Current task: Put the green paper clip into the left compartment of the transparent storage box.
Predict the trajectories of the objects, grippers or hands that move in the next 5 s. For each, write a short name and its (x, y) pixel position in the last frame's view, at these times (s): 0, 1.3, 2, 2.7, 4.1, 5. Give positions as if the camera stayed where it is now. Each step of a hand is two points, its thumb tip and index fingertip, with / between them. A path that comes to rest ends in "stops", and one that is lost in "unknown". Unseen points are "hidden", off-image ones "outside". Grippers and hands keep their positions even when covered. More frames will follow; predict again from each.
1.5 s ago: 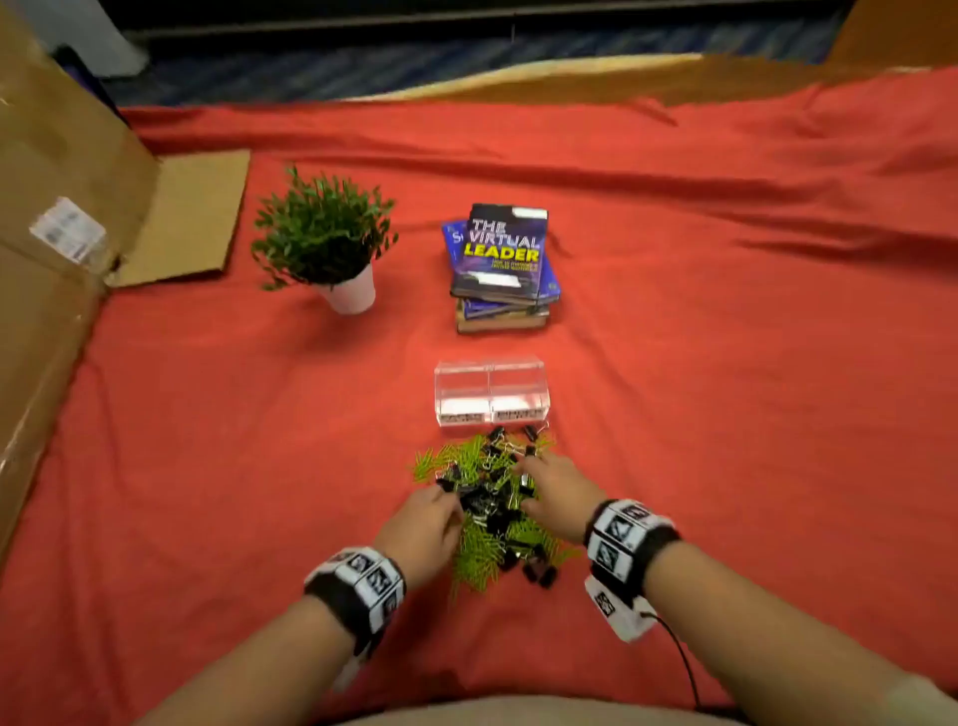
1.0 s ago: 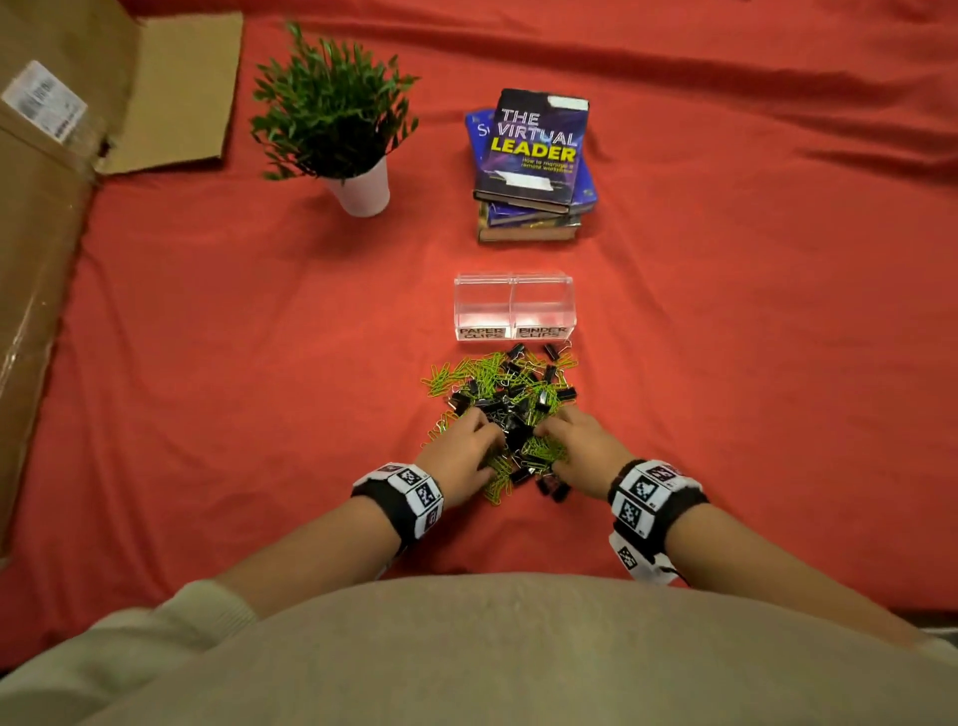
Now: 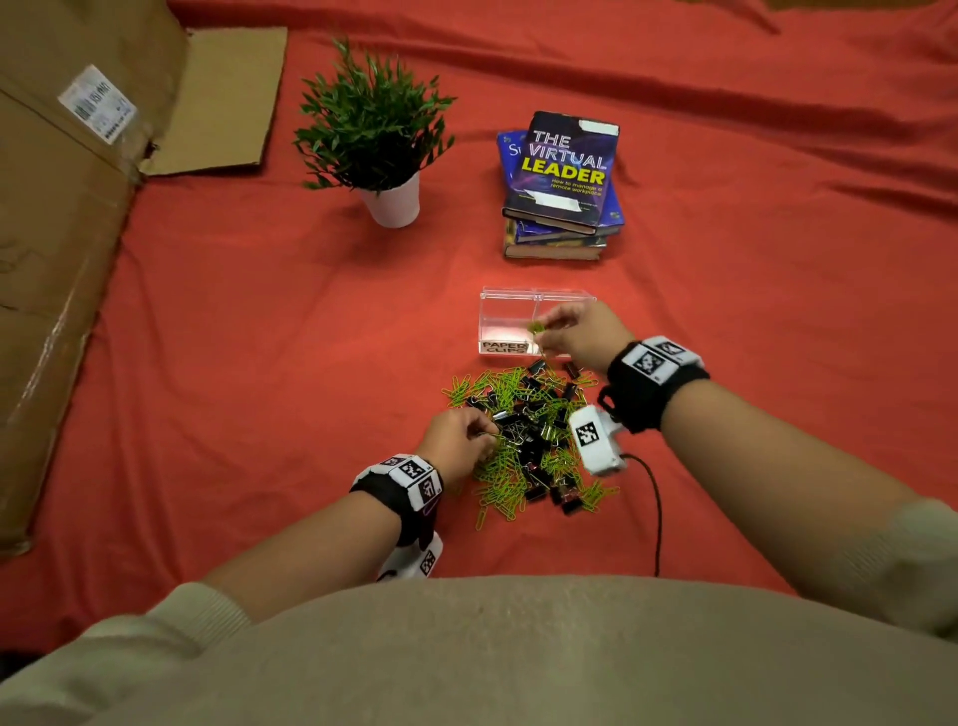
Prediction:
left hand: (490, 439)/(495, 436) (474, 449)/(484, 442) (475, 479)/(484, 440) (477, 462)/(475, 445) (460, 367)/(467, 359) (494, 378)/(477, 368)
right hand: (539, 342)/(536, 333) (512, 454)/(497, 443) (515, 485)/(501, 461) (521, 385)/(524, 389) (511, 404)/(500, 357) (514, 370)/(513, 371)

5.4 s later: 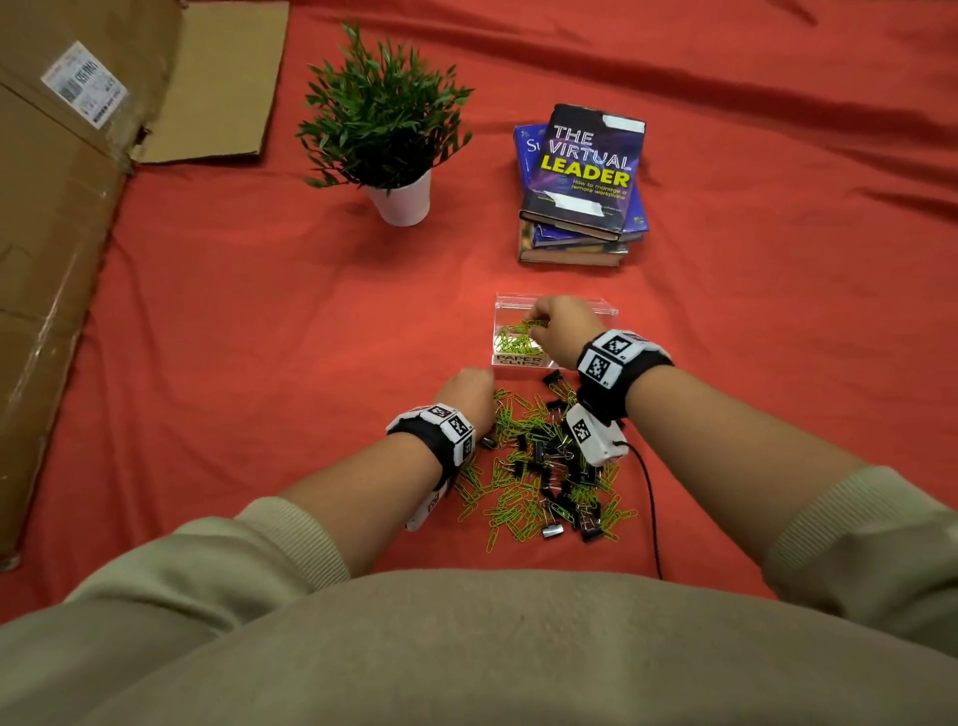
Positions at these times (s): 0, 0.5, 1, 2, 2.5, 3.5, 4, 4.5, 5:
green paper clip: hidden (499, 384) (521, 309) hidden hidden hidden hidden hidden hidden
left hand: (485, 397)/(489, 393) (489, 388)/(494, 389) (517, 317)/(517, 312) (481, 436)/(479, 411) (465, 396)/(468, 390) (472, 432)/(465, 418) (473, 444)/(485, 427) (501, 421)/(498, 413) (471, 405)/(468, 400)
right hand: (536, 330)/(528, 323) (509, 425)/(525, 402) (522, 425)/(524, 421) (507, 422)/(507, 410) (515, 431)/(512, 422) (535, 407)/(534, 391) (508, 438)/(515, 426) (529, 418)/(523, 394) (503, 437)/(506, 400)

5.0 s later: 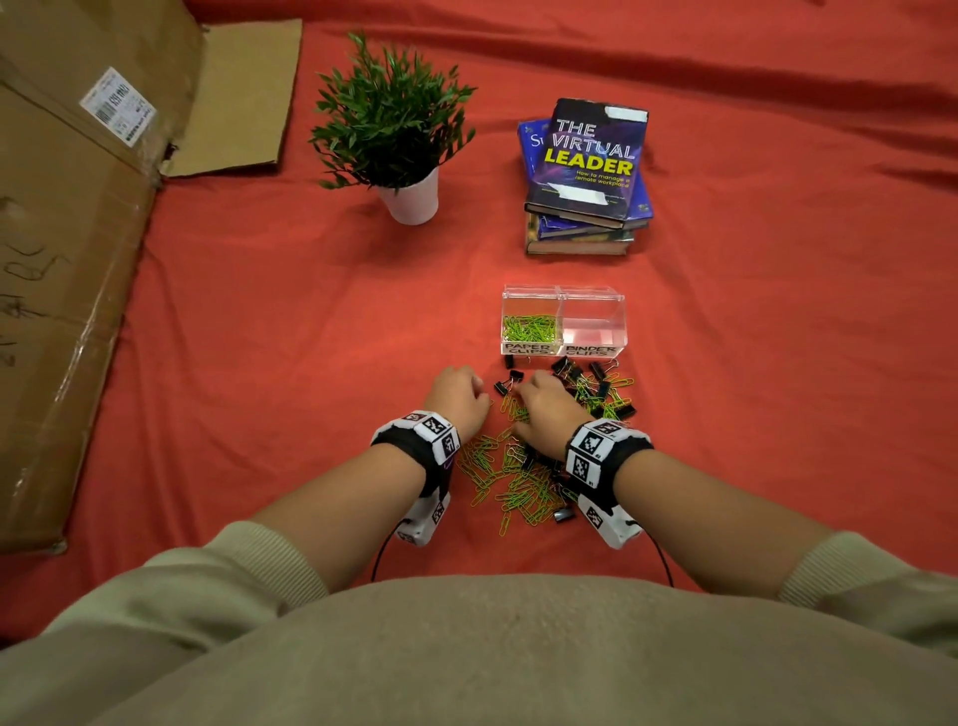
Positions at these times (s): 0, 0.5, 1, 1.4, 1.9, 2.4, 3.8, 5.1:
green paper clip: hidden hidden hidden (497, 422) (525, 303) hidden hidden hidden
left hand: (481, 393)/(478, 388) (484, 456)/(482, 431) (488, 441)/(482, 431) (491, 429)/(489, 424) (518, 317)/(517, 315) (504, 413)/(490, 417) (519, 439)/(515, 426) (500, 446)/(503, 433)
right hand: (514, 423)/(516, 387) (516, 444)/(504, 427) (525, 410)/(530, 416) (541, 306)/(538, 311) (552, 412)/(545, 411) (551, 427)/(538, 412) (540, 312)/(543, 306) (528, 477)/(527, 449)

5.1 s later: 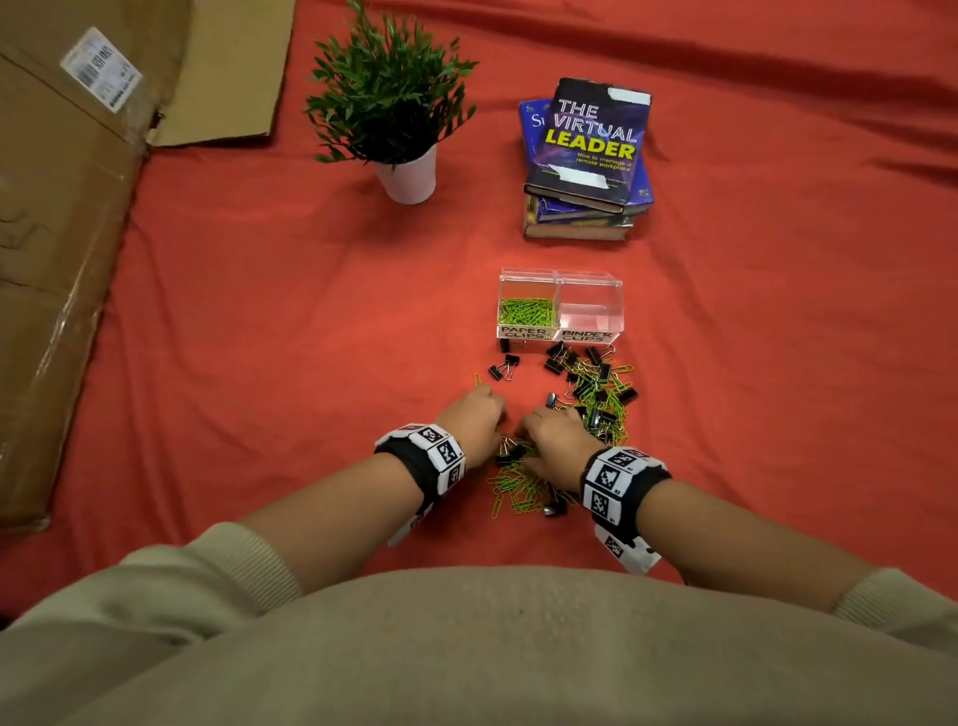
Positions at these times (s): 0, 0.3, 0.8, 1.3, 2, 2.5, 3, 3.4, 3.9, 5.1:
green paper clip: hidden (529, 445) (530, 385) (526, 295) hidden hidden hidden hidden hidden hidden
black binder clip: hidden hidden (509, 447) (509, 447) (509, 447) (509, 447) (509, 445) (491, 401) stops
left hand: (494, 430)/(497, 417) (491, 428)/(495, 423) (471, 390)/(475, 376) (485, 382)/(471, 365) (477, 371)/(477, 358) (523, 304)/(534, 292) (507, 450)/(494, 434) (491, 406)/(494, 394) (468, 463)/(471, 425) (470, 451)/(473, 441)
right hand: (522, 461)/(521, 433) (531, 450)/(531, 442) (538, 389)/(539, 390) (534, 298)/(535, 296) (550, 434)/(544, 426) (543, 397)/(548, 400) (536, 307)/(541, 300) (507, 448)/(512, 429) (531, 446)/(533, 434) (514, 459)/(509, 455)

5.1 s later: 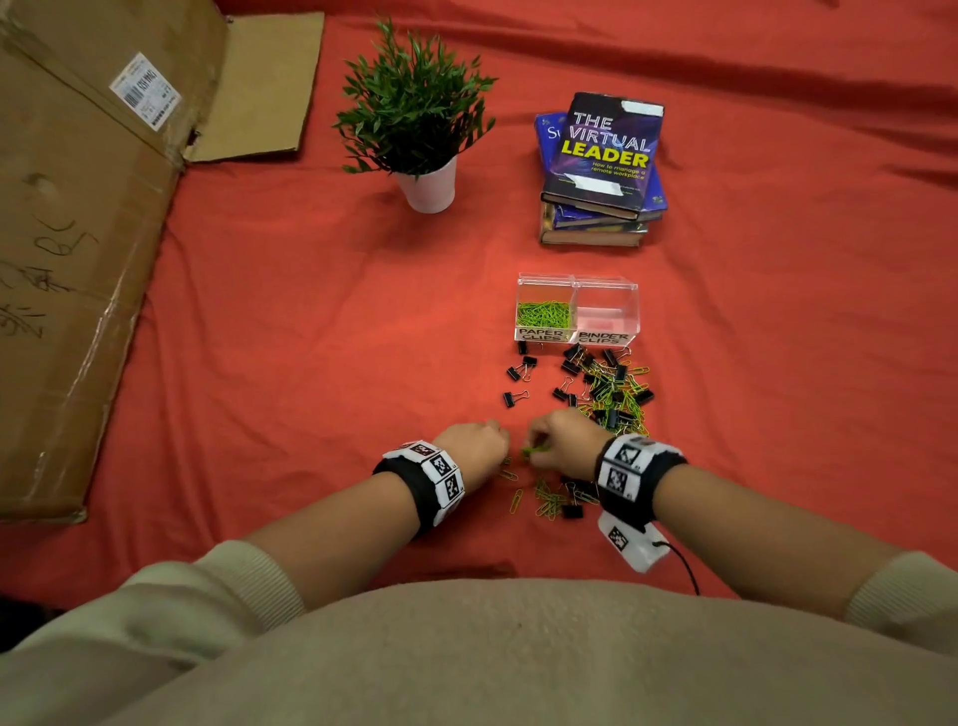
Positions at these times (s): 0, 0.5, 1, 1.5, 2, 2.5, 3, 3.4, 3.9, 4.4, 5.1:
green paper clip: (527, 451) (545, 302) hidden hidden hidden hidden hidden hidden hidden hidden hidden
left hand: (489, 448)/(492, 440) (491, 425)/(492, 414) (549, 297)/(544, 294) (514, 464)/(506, 447) (505, 463)/(502, 452) (510, 437)/(516, 439) (542, 499)/(547, 473) (526, 465)/(521, 446) (517, 415)/(511, 420) (506, 431)/(510, 446) (521, 464)/(515, 464)
right hand: (533, 456)/(527, 452) (553, 306)/(551, 300) (564, 435)/(557, 434) (556, 437)/(551, 418) (568, 435)/(555, 429) (573, 437)/(574, 436) (589, 439)/(572, 433) (583, 436)/(587, 437) (565, 432)/(561, 449) (579, 466)/(568, 449) (555, 505)/(552, 483)

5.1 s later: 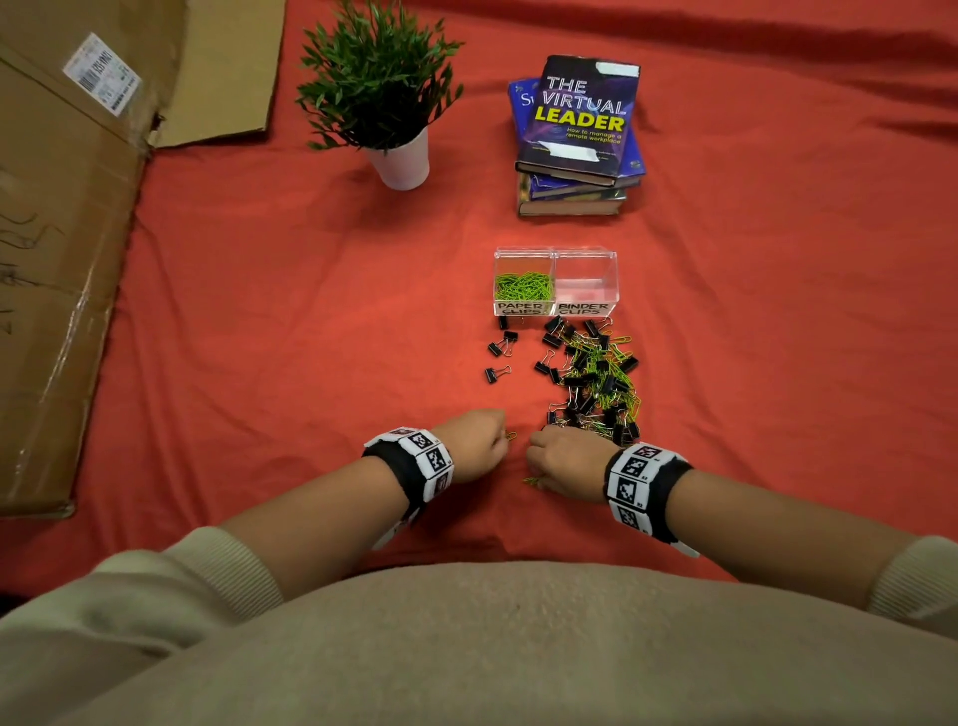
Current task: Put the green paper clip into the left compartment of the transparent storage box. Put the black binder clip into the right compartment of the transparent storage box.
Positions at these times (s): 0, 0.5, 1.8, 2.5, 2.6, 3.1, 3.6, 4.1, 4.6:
left hand: (504, 438)/(498, 439) (496, 410)/(511, 417) (515, 426)/(525, 437) (519, 433)/(513, 422) (516, 433)/(509, 423) (508, 339)/(505, 341) (527, 276)/(536, 268) (560, 413)/(570, 401) (533, 407)/(554, 383)
right hand: (538, 477)/(536, 456) (547, 417)/(547, 416) (551, 391)/(555, 392) (554, 412)/(554, 422) (546, 421)/(542, 421) (529, 432)/(532, 431) (570, 302)/(571, 313) (549, 277)/(532, 268) (634, 438)/(628, 418)

